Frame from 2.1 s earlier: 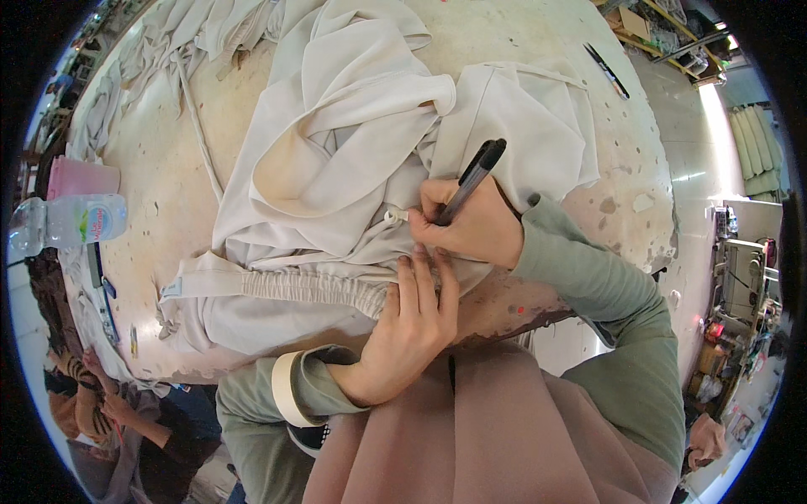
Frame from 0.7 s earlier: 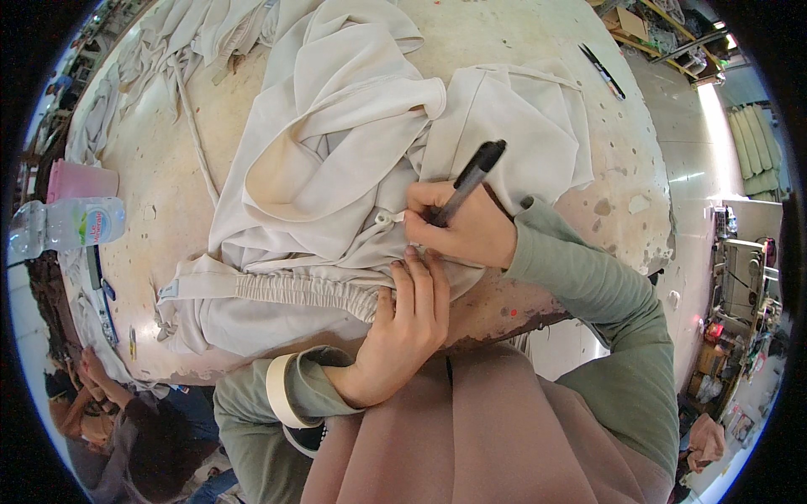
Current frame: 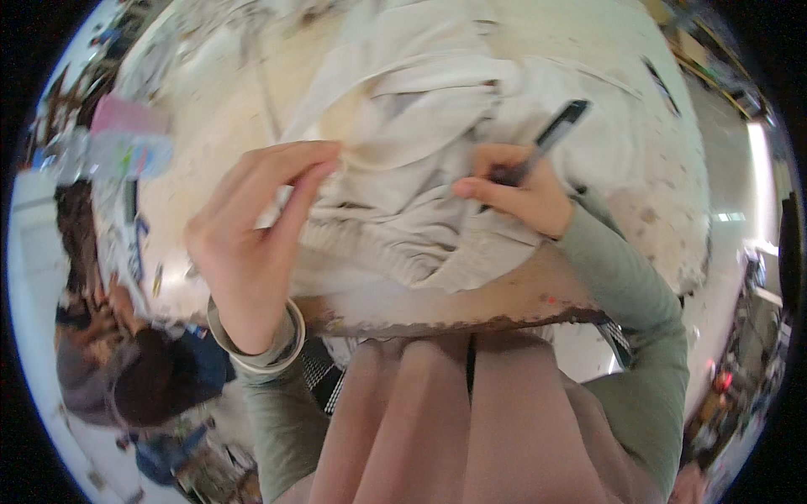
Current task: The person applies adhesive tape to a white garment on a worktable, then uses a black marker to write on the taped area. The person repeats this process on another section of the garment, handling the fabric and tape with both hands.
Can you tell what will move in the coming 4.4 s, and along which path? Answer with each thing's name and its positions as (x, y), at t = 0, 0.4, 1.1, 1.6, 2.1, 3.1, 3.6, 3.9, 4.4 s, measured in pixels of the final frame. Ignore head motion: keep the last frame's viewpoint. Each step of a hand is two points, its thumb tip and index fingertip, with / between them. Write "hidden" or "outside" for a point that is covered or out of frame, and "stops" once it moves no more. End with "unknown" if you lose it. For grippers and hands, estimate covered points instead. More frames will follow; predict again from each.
black marker pen: (545, 142) (538, 146) (579, 147) (547, 150) (545, 183) (529, 181) (534, 179) (530, 181) (532, 170)
white garment with elastic waistband: (422, 164) (422, 164) (422, 164) (420, 134) (414, 144) stops
left hand: (304, 188)/(308, 166) (222, 349)/(214, 346) (448, 225)/(448, 187) (461, 232)/(466, 176) (459, 243)/(460, 189) (453, 243)/(467, 184) (455, 243)/(467, 185) (453, 243)/(467, 185) (450, 244)/(463, 190)
right hand: (455, 193)/(488, 200) (467, 166)/(496, 181) (513, 119)/(515, 153) (481, 149)/(495, 180) (460, 198)/(484, 206) (458, 207)/(481, 206) stops

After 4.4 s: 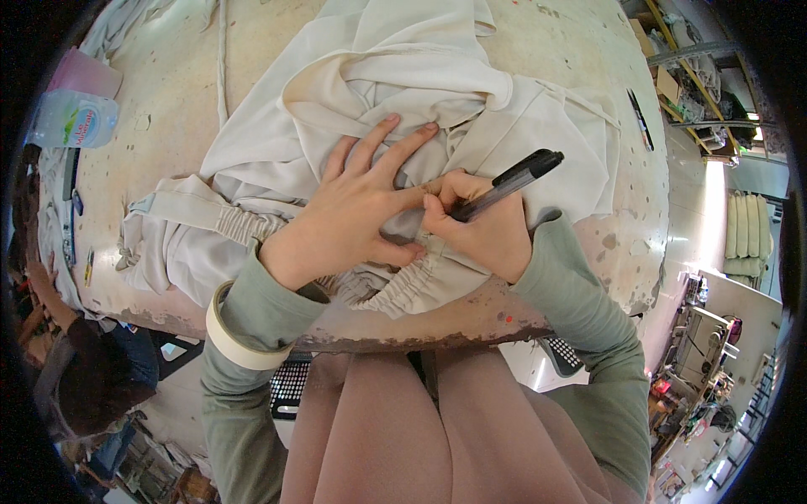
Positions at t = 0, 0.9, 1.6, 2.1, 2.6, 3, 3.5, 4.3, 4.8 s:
black marker pen: (507, 186) (504, 186) (518, 176) (514, 174) (514, 175) (513, 176) (519, 176) (513, 198) (511, 197)
left hand: (406, 253)/(426, 196) (409, 247)/(430, 194) (410, 248)/(434, 189) (409, 251)/(430, 183) (409, 248)/(433, 184) (408, 251)/(429, 184) (410, 251)/(434, 181) (411, 248)/(459, 169) (411, 249)/(459, 170)
right hand: (421, 210)/(443, 212) (426, 204)/(440, 204) (434, 191)/(450, 196) (437, 191)/(452, 200) (438, 187)/(455, 197) (439, 185)/(454, 193) (445, 182)/(460, 194) (430, 209)/(457, 223) (432, 209)/(456, 219)

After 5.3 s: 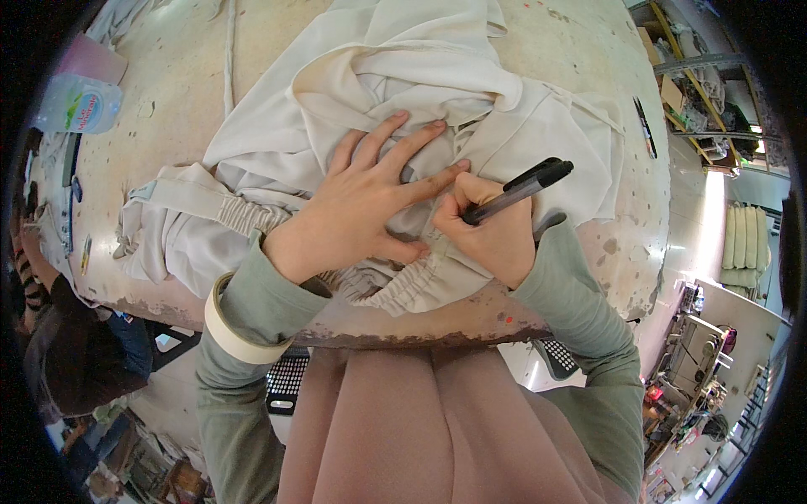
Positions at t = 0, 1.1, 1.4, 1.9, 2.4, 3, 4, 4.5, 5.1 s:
black marker pen: (514, 194) (525, 188) (549, 196) (536, 177) (479, 157) (542, 212) (587, 124) (610, 123) (610, 123)
white garment with elastic waistband: (391, 136) (391, 136) (391, 136) (391, 136) (391, 136) (369, 163) (383, 160) (379, 153) (364, 150)
left hand: (413, 245)/(462, 168) (415, 246)/(460, 172) (429, 215)/(452, 153) (437, 243)/(447, 162) (421, 239)/(419, 174) (523, 326)/(534, 288) (261, 316)/(239, 273) (320, 203)/(302, 149) (336, 173)/(318, 146)
right hand: (441, 199)/(462, 212) (447, 191)/(468, 201) (481, 158)/(480, 186) (464, 163)/(481, 181) (429, 186)/(449, 190) (426, 194)/(446, 195) (630, 118)/(630, 97) (590, 185)/(584, 155) (554, 160)/(560, 149)

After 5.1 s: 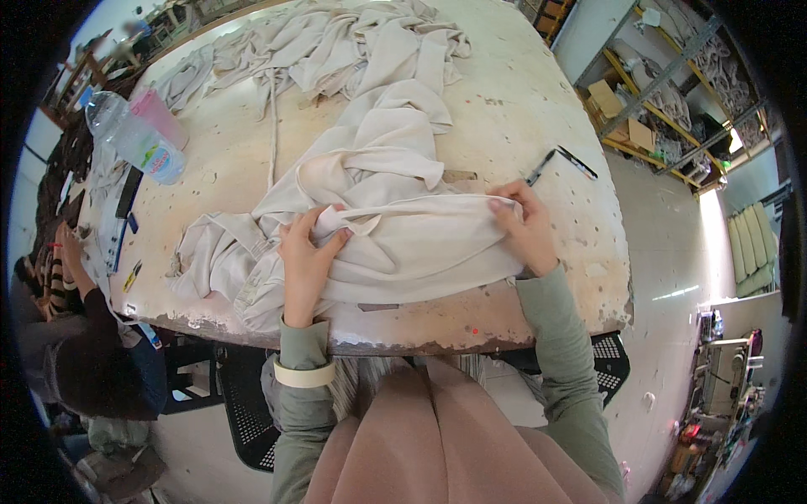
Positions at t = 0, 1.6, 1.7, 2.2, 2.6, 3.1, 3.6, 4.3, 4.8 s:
white garment with elastic waistband: (366, 227) (497, 388) (616, 390) (596, 361) (596, 361) hidden hidden hidden hidden
white garment with elastic waistband: hidden hidden hidden hidden hidden (411, 47) (441, 123) (372, 210) (367, 210)
left hand: (343, 231)/(332, 215) (433, 409)/(449, 326) (442, 312)/(446, 273) (404, 202)/(410, 190) (397, 119)/(398, 101) (395, 73)/(387, 65) (463, 368)/(466, 373) (285, 197)/(294, 175) (312, 261)/(291, 234)
right hand: (489, 207)/(495, 199) (491, 433)/(480, 388) (651, 417)/(658, 380) (644, 320)/(655, 325) (529, 149)/(563, 145) (526, 116)/(545, 110) (475, 76)/(449, 84) (442, 247)/(435, 231) (385, 337)/(372, 306)

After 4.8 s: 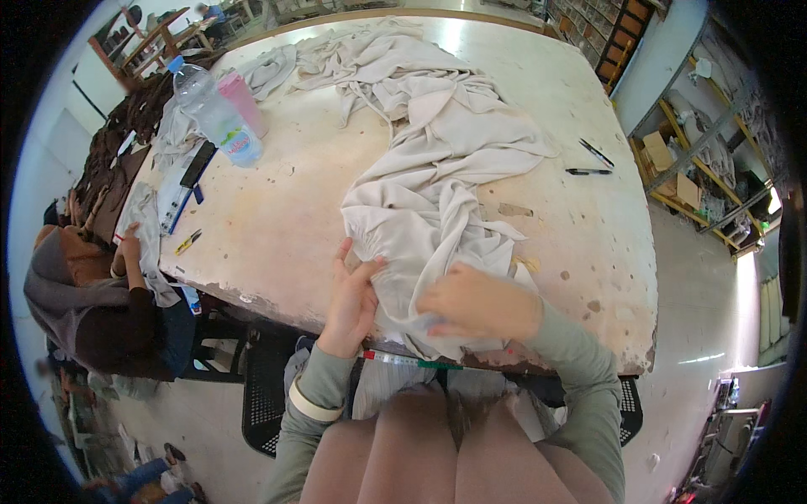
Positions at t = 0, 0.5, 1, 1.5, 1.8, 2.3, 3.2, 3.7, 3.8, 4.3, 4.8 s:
white garment with elastic waistband: (435, 227) (491, 227) (465, 226) (468, 259) (442, 260) (437, 261) (447, 262) (448, 237) (444, 244) (433, 252) (431, 241)
left hand: (377, 263)/(360, 236) (418, 221)/(441, 170) (291, 114)/(302, 82) (338, 217)/(331, 231) (280, 235)/(273, 261) (258, 209)/(265, 221) (497, 256)/(492, 249) (470, 259)/(457, 247) (463, 260)/(458, 239) (393, 272)/(402, 279) (418, 288)/(412, 271)
right hand: (431, 341)/(424, 312) (610, 164)/(617, 111) (592, 275)/(586, 238) (653, 256)/(654, 246) (673, 234)/(674, 235) (623, 269)/(626, 266) (512, 246)/(510, 225) (553, 208)/(549, 188) (650, 184)/(648, 170) (622, 157)/(629, 137) (455, 257)/(448, 247)

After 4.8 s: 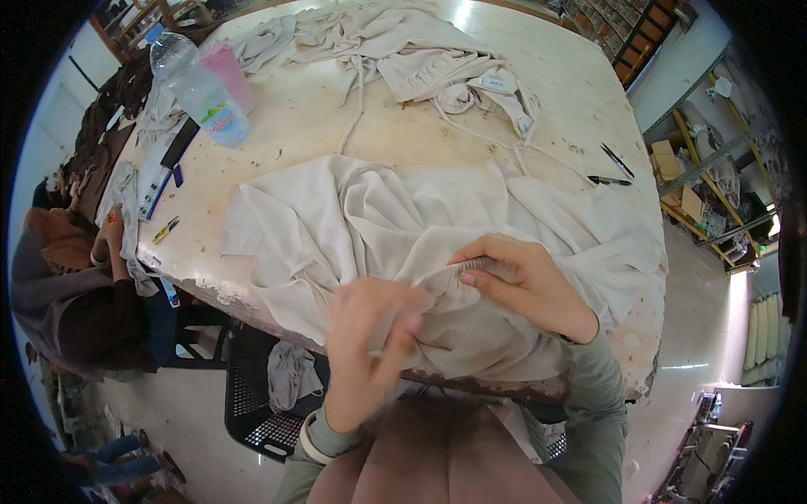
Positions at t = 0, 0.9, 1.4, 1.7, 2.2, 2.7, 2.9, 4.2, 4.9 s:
white garment with elastic waistband: (441, 258) (447, 257) (432, 255) (430, 256) (436, 261) (427, 268) (419, 280) (443, 338) (401, 141)
left hand: (423, 318)/(417, 296) (449, 299)/(445, 280) (439, 328)/(430, 313) (436, 326)/(430, 309) (445, 321)/(442, 301) (426, 340)/(424, 326) (294, 254)/(298, 243) (341, 259)/(379, 239) (249, 282)/(257, 260)
right hand: (469, 279)/(460, 264) (473, 294)/(463, 284) (463, 275)/(470, 249) (471, 321)/(462, 306) (472, 322)/(468, 307) (522, 337)/(502, 296) (597, 290)/(586, 278) (538, 300)/(521, 281) (614, 292)/(623, 280)

